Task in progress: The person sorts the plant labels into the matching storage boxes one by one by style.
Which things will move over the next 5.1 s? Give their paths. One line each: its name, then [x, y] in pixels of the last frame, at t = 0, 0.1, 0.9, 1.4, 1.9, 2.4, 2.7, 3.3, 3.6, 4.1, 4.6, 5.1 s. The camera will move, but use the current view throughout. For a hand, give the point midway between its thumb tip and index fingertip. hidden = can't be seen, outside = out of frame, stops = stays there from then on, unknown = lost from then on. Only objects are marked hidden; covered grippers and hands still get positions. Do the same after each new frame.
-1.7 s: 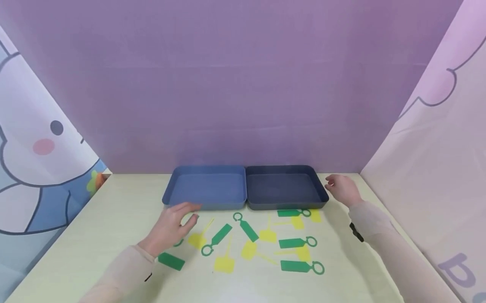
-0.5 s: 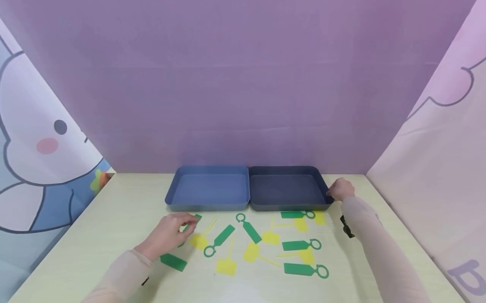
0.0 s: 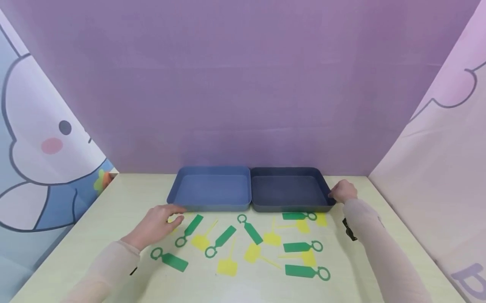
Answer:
yellow T-shaped plant label: [174, 231] [174, 231] hidden hidden hidden [186, 221] [186, 222] [201, 216] [216, 212] [238, 204] [259, 196] [272, 195]
left hand: [183, 216] [181, 215] [182, 219] [182, 217] [183, 219] [184, 220] [183, 221] [198, 219] [210, 213] [232, 205] [255, 198] [269, 196]

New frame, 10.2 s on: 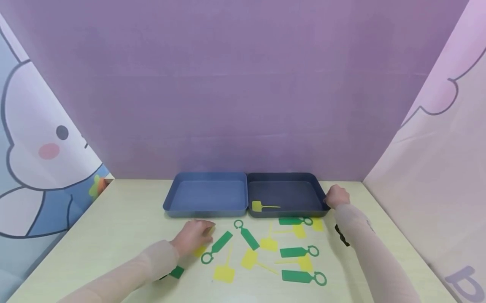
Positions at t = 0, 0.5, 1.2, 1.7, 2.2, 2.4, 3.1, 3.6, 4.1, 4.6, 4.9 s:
yellow T-shaped plant label: [200, 250] [200, 250] [201, 248] [203, 245] [214, 233] [216, 232] [217, 234] [226, 225] [243, 216] [263, 207] [273, 205]
left hand: [213, 232] [213, 233] [213, 230] [213, 232] [212, 234] [213, 234] [215, 234] [225, 226] [243, 218] [263, 209] [272, 206]

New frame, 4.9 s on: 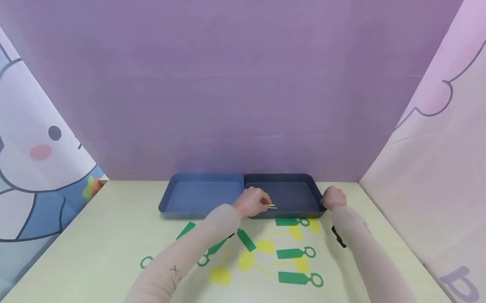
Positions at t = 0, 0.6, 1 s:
yellow T-shaped plant label: [270, 205] [281, 202] [285, 205]
left hand: [269, 207] [279, 203] [284, 206]

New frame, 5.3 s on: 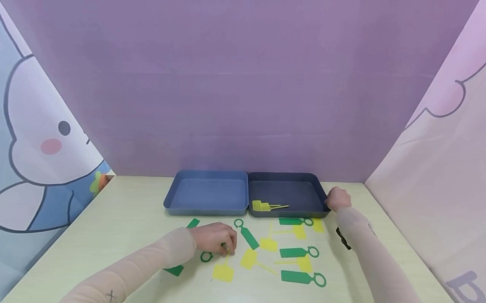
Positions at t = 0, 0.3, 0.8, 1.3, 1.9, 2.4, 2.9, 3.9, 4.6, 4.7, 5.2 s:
yellow T-shaped plant label: [223, 271] [223, 271] [226, 271] [229, 272] [235, 267] [237, 261] [238, 261] [262, 226] [273, 203] [274, 202] [276, 197]
left hand: [229, 258] [227, 259] [227, 257] [228, 258] [226, 258] [224, 256] [225, 254] [247, 228] [260, 206] [261, 204] [266, 199]

